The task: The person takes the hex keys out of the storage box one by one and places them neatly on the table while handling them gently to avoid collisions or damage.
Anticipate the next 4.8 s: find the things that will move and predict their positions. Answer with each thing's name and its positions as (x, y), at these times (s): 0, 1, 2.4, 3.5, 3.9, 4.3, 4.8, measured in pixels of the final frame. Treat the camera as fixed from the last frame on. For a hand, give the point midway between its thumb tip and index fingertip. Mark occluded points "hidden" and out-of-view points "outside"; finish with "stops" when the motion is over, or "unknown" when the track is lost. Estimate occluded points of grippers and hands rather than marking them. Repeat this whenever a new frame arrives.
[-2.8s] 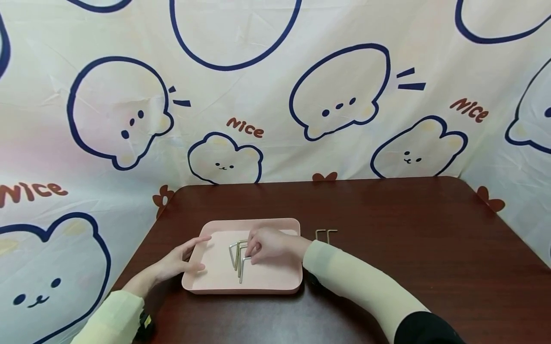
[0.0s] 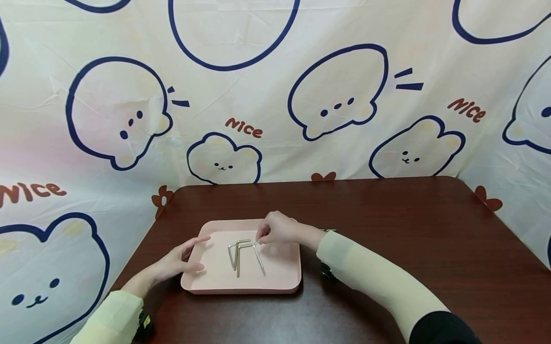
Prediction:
short silver hex key: (258, 258) (272, 243) (298, 226) (331, 225) (339, 228) (342, 234) (341, 240)
right hand: (253, 243) (268, 231) (294, 215) (327, 215) (335, 217) (339, 224) (339, 231)

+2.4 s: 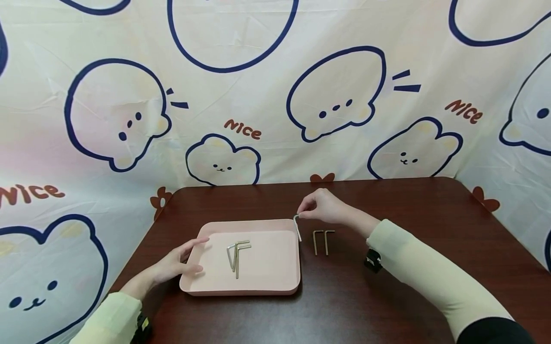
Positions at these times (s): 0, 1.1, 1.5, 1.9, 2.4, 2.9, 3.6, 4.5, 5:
short silver hex key: (297, 227) (330, 226) (337, 229) (341, 235) (339, 241) stops
right hand: (293, 216) (326, 216) (334, 218) (337, 225) (337, 231) (337, 232) (337, 233) (332, 231) (321, 222)

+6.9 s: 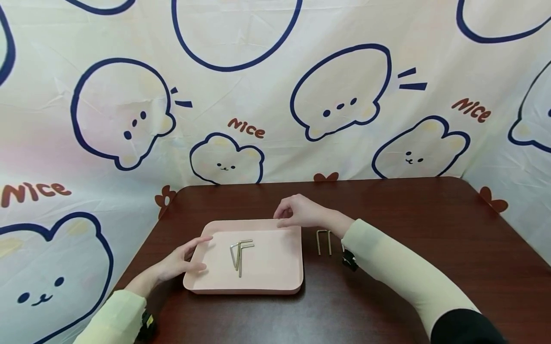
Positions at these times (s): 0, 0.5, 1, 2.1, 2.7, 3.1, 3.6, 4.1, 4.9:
long brass-colored hex key: (241, 262) (241, 262) (241, 262) (240, 265) (250, 272) (249, 272) (250, 270) (255, 257) (275, 240)
right hand: (271, 224) (256, 235) (246, 243) (243, 253) (246, 257) (248, 256) (252, 253) (255, 241) (275, 224)

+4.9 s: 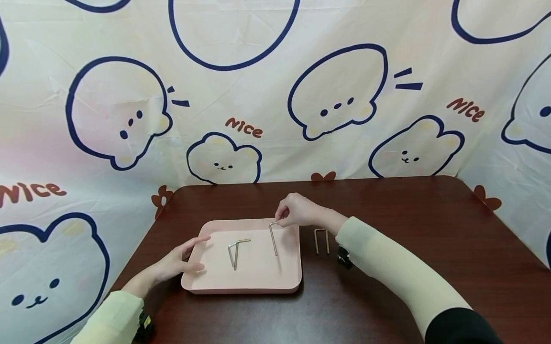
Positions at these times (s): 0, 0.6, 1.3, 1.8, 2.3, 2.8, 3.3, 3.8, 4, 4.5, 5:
long brass-colored hex key: (273, 239) (299, 232) (318, 230) (328, 229) (342, 227) (350, 229) (352, 235) stops
right hand: (273, 224) (297, 219) (317, 217) (329, 216) (341, 215) (349, 217) (352, 223) (351, 230) (350, 229) (347, 228) (327, 218)

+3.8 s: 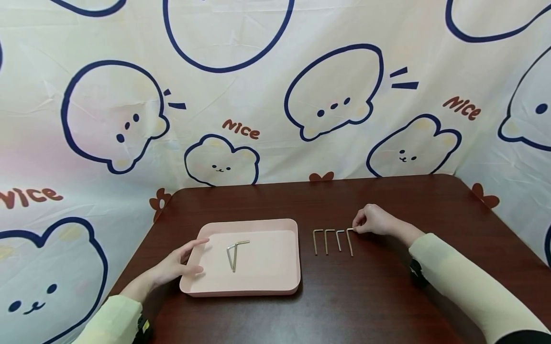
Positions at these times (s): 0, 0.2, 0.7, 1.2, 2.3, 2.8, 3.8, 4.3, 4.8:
long brass-colored hex key: (235, 256) (235, 256) (235, 256) (235, 256) (235, 256) (235, 256) (235, 256) (235, 260) (246, 268)
right hand: (350, 230) (349, 230) (346, 228) (326, 218) (259, 225) (241, 230) (236, 251) (238, 249) (240, 252)

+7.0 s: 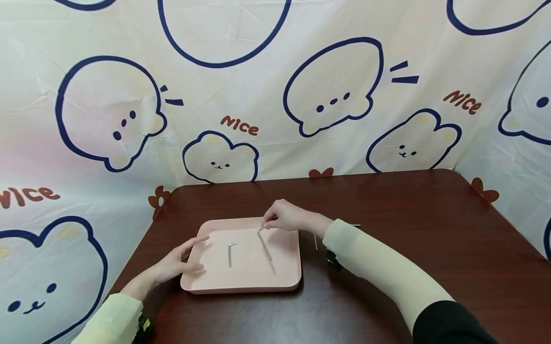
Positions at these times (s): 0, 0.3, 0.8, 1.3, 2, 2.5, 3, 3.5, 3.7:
long brass-colored hex key: (263, 244) (275, 239) (291, 233) (306, 229) (332, 224) (347, 226) (362, 230) (368, 235) (367, 237)
right hand: (259, 228) (269, 223) (285, 218) (301, 215) (328, 209) (344, 211) (359, 216) (366, 221) (365, 223)

